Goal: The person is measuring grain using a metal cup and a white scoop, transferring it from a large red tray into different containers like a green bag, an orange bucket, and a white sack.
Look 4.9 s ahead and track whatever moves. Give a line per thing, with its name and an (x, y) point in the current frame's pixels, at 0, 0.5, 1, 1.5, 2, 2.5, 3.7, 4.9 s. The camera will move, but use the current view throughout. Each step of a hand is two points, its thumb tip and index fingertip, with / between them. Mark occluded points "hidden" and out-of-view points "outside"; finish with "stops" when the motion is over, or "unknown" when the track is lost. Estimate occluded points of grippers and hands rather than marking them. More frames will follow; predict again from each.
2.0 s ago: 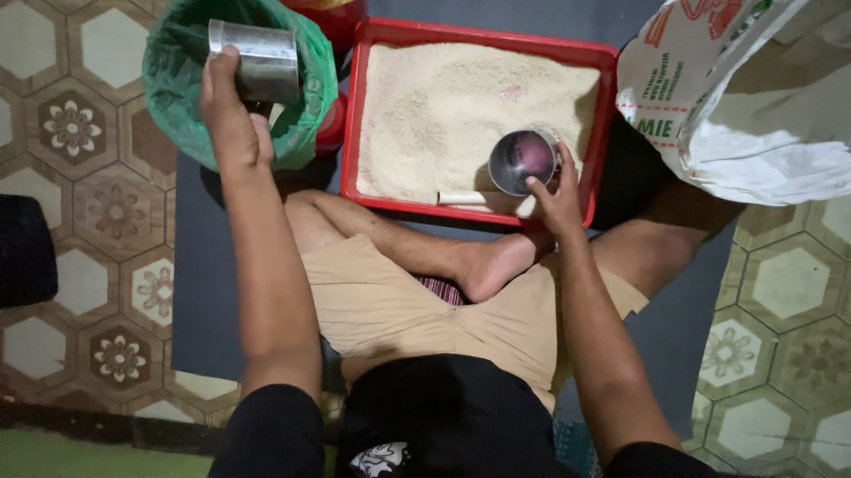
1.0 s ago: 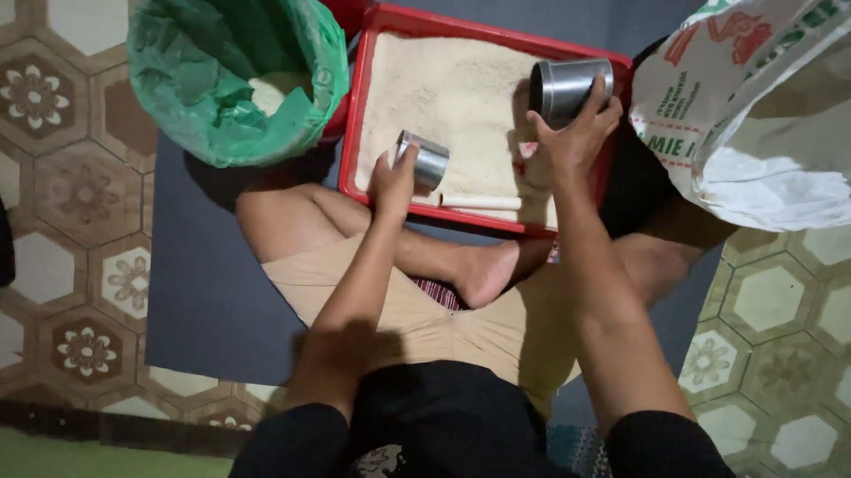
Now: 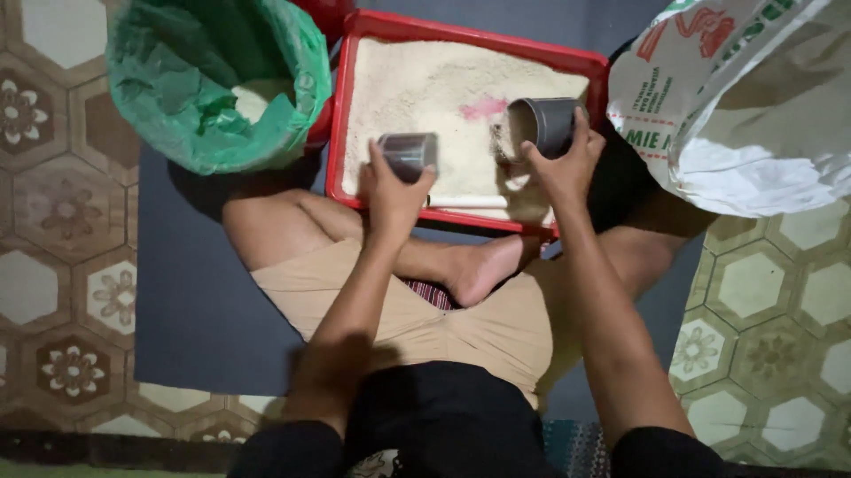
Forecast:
smaller shiny metal cup: (407, 155) (412, 154) (456, 119) (508, 98) (500, 106) stops
larger dark metal cup: (543, 127) (480, 153) (508, 155) (591, 144) (579, 97) (580, 83) (573, 79) (518, 170)
white leveling tube: (467, 202) (467, 202) (467, 202) (467, 202) (467, 202) (467, 202) (456, 134) (394, 111)
left hand: (430, 172)/(375, 141) (440, 173)/(386, 138) (491, 137)/(433, 91) (506, 126)/(522, 116) (452, 90)/(433, 47) (465, 137)/(455, 106) (453, 152)/(453, 122) (461, 161)/(427, 145)
right hand: (524, 148)/(576, 108) (444, 185)/(499, 133) (515, 168)/(534, 169) (560, 163)/(642, 159) (535, 128)/(645, 97) (535, 123)/(644, 77) (532, 127)/(636, 70) (481, 195)/(540, 151)

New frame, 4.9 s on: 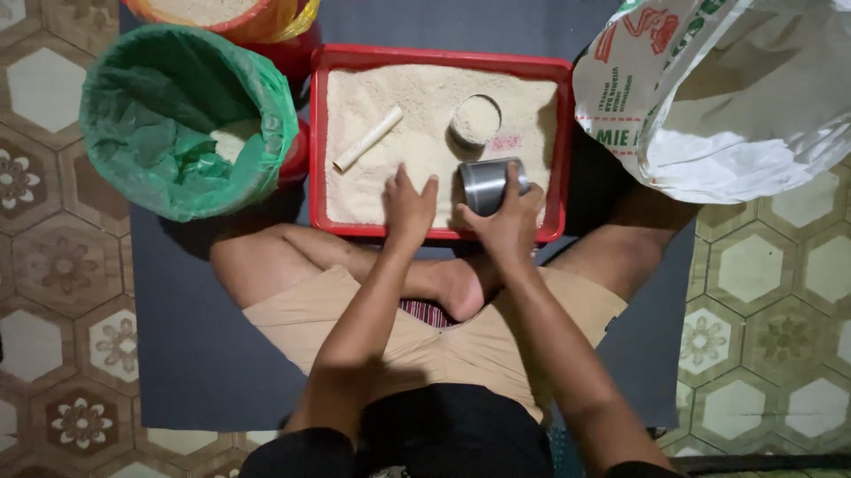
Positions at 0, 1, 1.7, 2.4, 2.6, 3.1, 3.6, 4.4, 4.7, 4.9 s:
larger dark metal cup: (493, 185) (535, 99) (570, 166) stops
white leveling tube: (368, 138) (384, 134) (492, 135) (475, 115) (464, 108) (493, 124) (495, 153) (456, 126) (470, 115) (462, 111)
left hand: (438, 180)/(405, 167) (383, 161)/(374, 144) (472, 156)/(470, 138) (472, 145)/(459, 132) (467, 139)/(452, 129) (482, 151)/(473, 135) (478, 173)/(477, 153) (453, 156)/(440, 139) (463, 143)/(451, 127) (459, 143)/(447, 125)
right hand: (461, 212)/(513, 164) (504, 151)/(558, 102) (532, 197)/(616, 170) (527, 191)/(606, 163) stops

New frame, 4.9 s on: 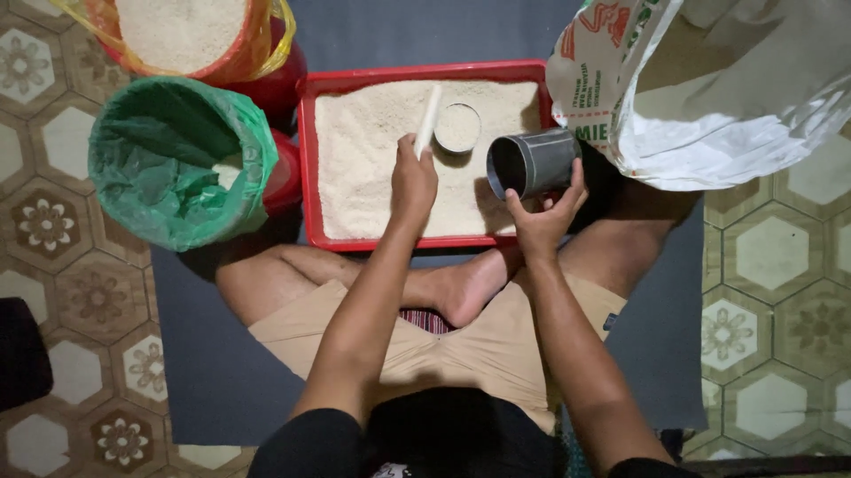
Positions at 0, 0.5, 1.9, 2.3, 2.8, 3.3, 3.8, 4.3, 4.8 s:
smaller shiny metal cup: (457, 130) (457, 130) (224, 143) (204, 152) (200, 153) (204, 154) (256, 150) (380, 175) (397, 182)
larger dark metal cup: (533, 165) (533, 163) (519, 170) (516, 174) (513, 177) (512, 178) (512, 175) (507, 155) (478, 157)
white leveling tube: (427, 123) (432, 216) (421, 220) stops
left hand: (428, 154)/(417, 139) (418, 232)/(421, 202) (192, 154)/(147, 133) (141, 170)/(167, 136) (134, 168)/(163, 137) (158, 163)/(164, 137) (217, 171)/(205, 134) (364, 165)/(347, 168) (414, 197)/(364, 163)
right hand: (507, 192)/(577, 158) (507, 191)/(576, 157) (501, 195)/(559, 162) (498, 198)/(553, 160) (490, 201)/(541, 159) (489, 201)/(540, 162) (489, 191)/(539, 161) (478, 173)/(525, 131) (446, 185)/(487, 134)

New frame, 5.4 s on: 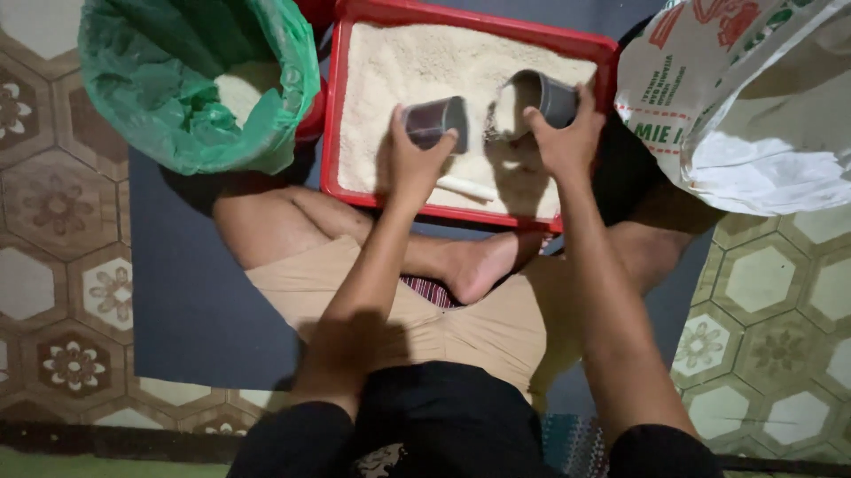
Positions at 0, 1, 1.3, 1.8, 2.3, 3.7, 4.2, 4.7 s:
smaller shiny metal cup: (436, 123) (440, 119) (480, 110) (493, 113) stops
larger dark metal cup: (537, 105) (507, 129) (560, 137) (579, 107) (573, 95) (561, 80) (572, 89) (557, 177)
white leveling tube: (460, 186) (460, 186) (460, 186) (460, 183) (436, 162) (384, 129) (384, 129) (397, 129)
left hand: (454, 138)/(400, 108) (472, 136)/(401, 99) (497, 131)/(488, 111) (482, 188)/(482, 174) (428, 170)/(435, 148) (411, 162)/(411, 143) (411, 164)/(406, 141) (389, 154)/(379, 132)
right hand: (527, 112)/(579, 84) (523, 131)/(542, 122) (572, 148)/(599, 139) (553, 126)/(637, 96) (538, 127)/(621, 76) (524, 129)/(588, 61) (535, 138)/(598, 84) (519, 201)/(588, 161)

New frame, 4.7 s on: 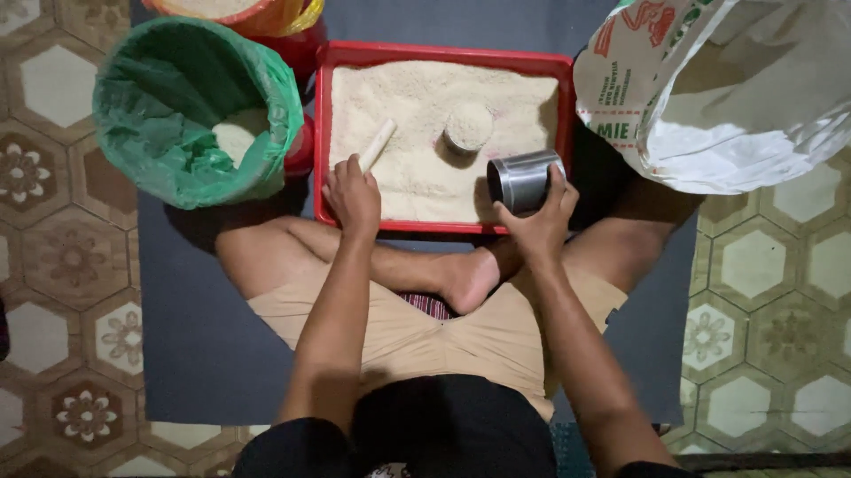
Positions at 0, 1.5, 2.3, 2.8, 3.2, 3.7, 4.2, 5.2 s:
smaller shiny metal cup: (467, 130) (467, 130) (467, 130) (467, 130) (467, 130) (457, 127) (285, 119) (206, 107)
white leveling tube: (372, 150) (476, 132) (482, 115) (468, 167) (445, 212) stops
left hand: (369, 174)/(357, 155) (453, 156)/(455, 134) (460, 133)/(466, 114) (446, 180)/(454, 162) (454, 196)/(442, 160) (483, 148)/(441, 101) (291, 127)/(213, 97) (139, 114)/(169, 77)
right hand: (495, 207)/(553, 162) (497, 199)/(556, 156) (497, 198)/(557, 157) (506, 194)/(570, 159) (510, 191)/(574, 158) (508, 194)/(572, 158) (508, 196)/(564, 160) (505, 197)/(561, 160)

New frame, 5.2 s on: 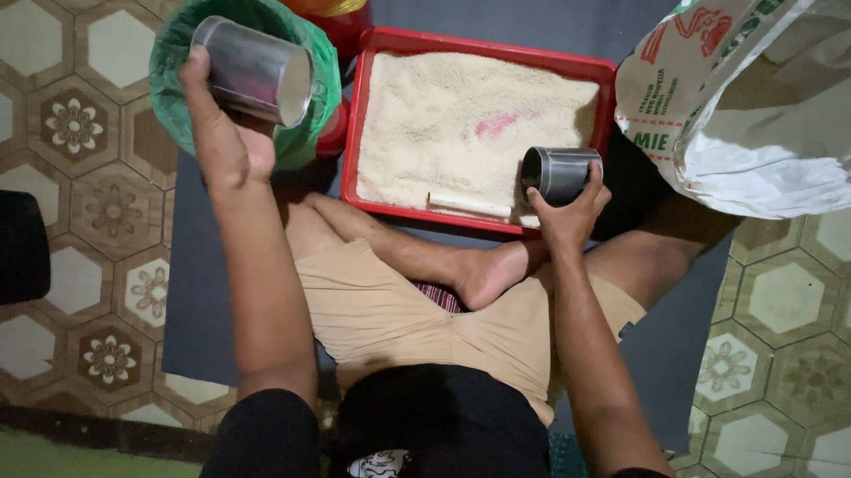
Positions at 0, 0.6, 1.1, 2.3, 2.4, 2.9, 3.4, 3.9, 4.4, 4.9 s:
smaller shiny metal cup: (253, 72) (244, 74) (257, 86) (444, 149) (446, 145) (424, 108) (407, 60) (444, 47) (465, 97) (424, 140)
larger dark metal cup: (561, 175) (564, 174) (565, 173) (508, 157) (519, 154) (563, 113) (578, 86) (533, 65) (537, 104) (513, 128)
left hand: (191, 66)/(222, 38) (199, 70)/(206, 41) (226, 88)/(206, 60) (468, 171)/(419, 139) (474, 164)/(425, 141) (450, 127)/(400, 105) (429, 80)/(377, 45) (464, 76)/(418, 28) (479, 124)/(427, 84) (450, 162)/(399, 133)
right hand: (533, 194)/(595, 161) (534, 193)/(597, 162) (534, 193)/(598, 161) (478, 187)/(527, 139) (485, 182)/(539, 137) (533, 125)/(603, 105) (534, 101)/(604, 72) (497, 92)/(552, 45) (544, 119)/(572, 97) (479, 157)/(532, 114)

